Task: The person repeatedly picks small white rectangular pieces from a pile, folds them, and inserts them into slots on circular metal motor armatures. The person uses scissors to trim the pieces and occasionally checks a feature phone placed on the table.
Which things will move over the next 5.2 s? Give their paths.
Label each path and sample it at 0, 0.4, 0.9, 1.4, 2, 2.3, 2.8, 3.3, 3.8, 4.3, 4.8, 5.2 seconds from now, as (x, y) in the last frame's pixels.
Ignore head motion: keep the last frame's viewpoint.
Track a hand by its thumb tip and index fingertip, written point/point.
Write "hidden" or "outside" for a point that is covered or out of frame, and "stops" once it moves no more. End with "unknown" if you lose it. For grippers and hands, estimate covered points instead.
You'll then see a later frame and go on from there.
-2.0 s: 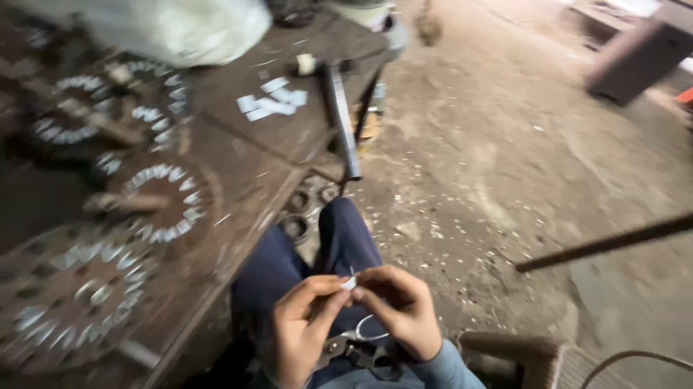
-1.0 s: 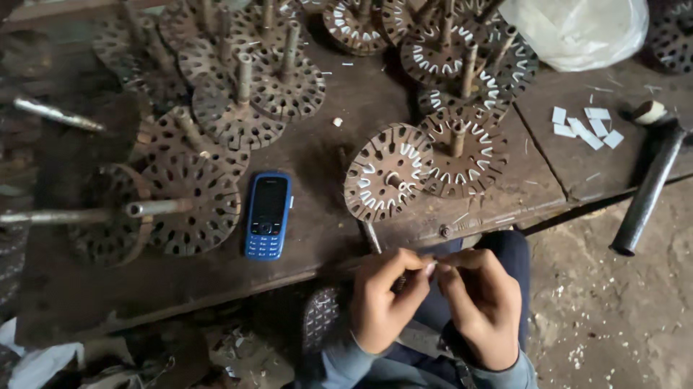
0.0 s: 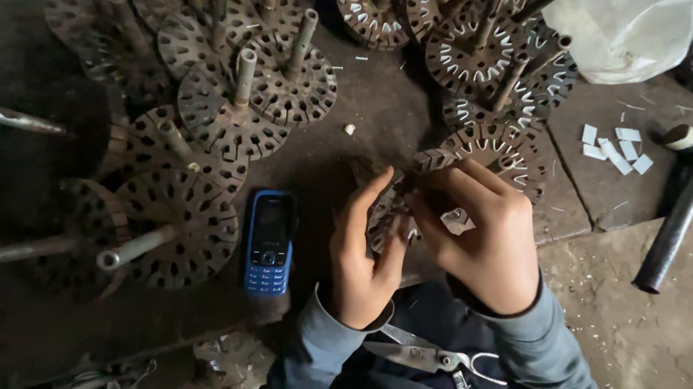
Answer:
round slotted metal armature with white inserts: (406, 203) (397, 207) (398, 209) (402, 218) stops
large metal scissors: (442, 359) (442, 359) (442, 359) (431, 380) outside (434, 388) (533, 387) (496, 375) (506, 384) (508, 366) (497, 372) (469, 387)
small white rectangular piece: hidden hidden hidden hidden hidden hidden (640, 242) (616, 272) (589, 307) (559, 346) (527, 339) (533, 357)
left hand: (398, 223)/(385, 176) (404, 212)/(377, 177) (409, 206)/(383, 189) outside/(651, 388) (674, 248)/(687, 204) (674, 217)/(669, 212) (648, 231)/(647, 232) (621, 246)/(621, 245) (654, 283)/(656, 275) (547, 351)/(554, 336) (516, 343)/(523, 330) (522, 359)/(517, 343)
right hand: (421, 208)/(421, 184) (415, 198)/(420, 151) (491, 282)/(509, 242) outside outside outside outside outside outside outside/(518, 382) outside outside

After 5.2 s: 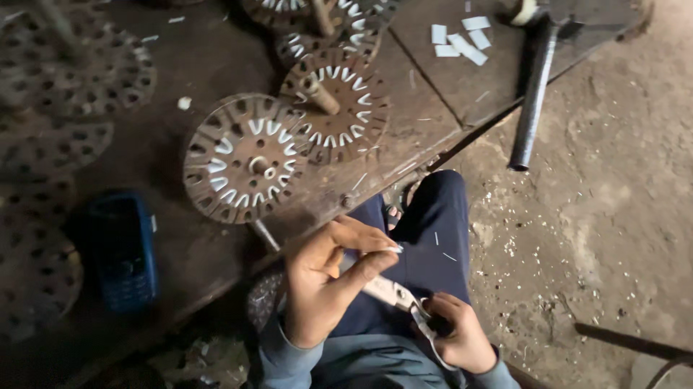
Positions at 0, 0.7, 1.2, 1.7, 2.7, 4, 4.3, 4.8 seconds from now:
large metal scissors: (402, 297) (452, 297) (422, 288) (410, 295) hidden (385, 331) (377, 311) (377, 311)
small white rectangular piece: (396, 249) (386, 248) (419, 275) outside hidden hidden hidden (419, 266)
left hand: (387, 255)/(380, 241) (378, 257)/(374, 242) (405, 286)/(404, 273) (446, 337)/(449, 331) outside outside (501, 321)/(502, 317) (406, 269)/(404, 261)
right hand: (413, 329)/(424, 316) (433, 353)/(438, 311) (420, 322)/(423, 290) (434, 339)/(437, 320) (429, 368)/(421, 347) (441, 357)/(436, 336) (476, 339)/(486, 306) (417, 267)/(419, 255)

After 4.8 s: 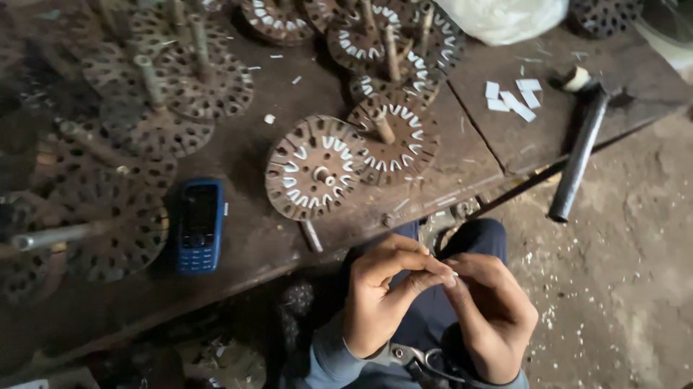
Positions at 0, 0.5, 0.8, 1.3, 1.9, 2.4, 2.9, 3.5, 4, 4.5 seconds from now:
round slotted metal armature with white inserts: (316, 168) (316, 168) (316, 168) (316, 168) (326, 147) (324, 146) (329, 153) (351, 212) (351, 210) (301, 53)
large metal scissors: (403, 354) (403, 354) (403, 354) (403, 354) (403, 354) (403, 354) (403, 354) (403, 354) (403, 354) (388, 324)
small white rectangular piece: (453, 277) (394, 238) (373, 235) (343, 223) (310, 125) (324, 126) hidden hidden hidden hidden
left hand: (441, 274)/(439, 265) (381, 243)/(375, 234) (367, 243)/(358, 246) (346, 222)/(322, 222) (291, 147)/(292, 119) (323, 140)/(291, 114) (322, 135)/(306, 109) (311, 222)/(314, 177) (350, 188)/(345, 186) (302, 29)/(293, 14)
right hand: (450, 281)/(453, 269) (404, 247)/(401, 235) (385, 245)/(381, 234) (346, 239)/(344, 208) (331, 127)/(338, 121) (339, 131)/(338, 95) (340, 132)/(345, 100) (386, 225)/(400, 208) (398, 264)/(417, 246) (420, 320)/(425, 319)

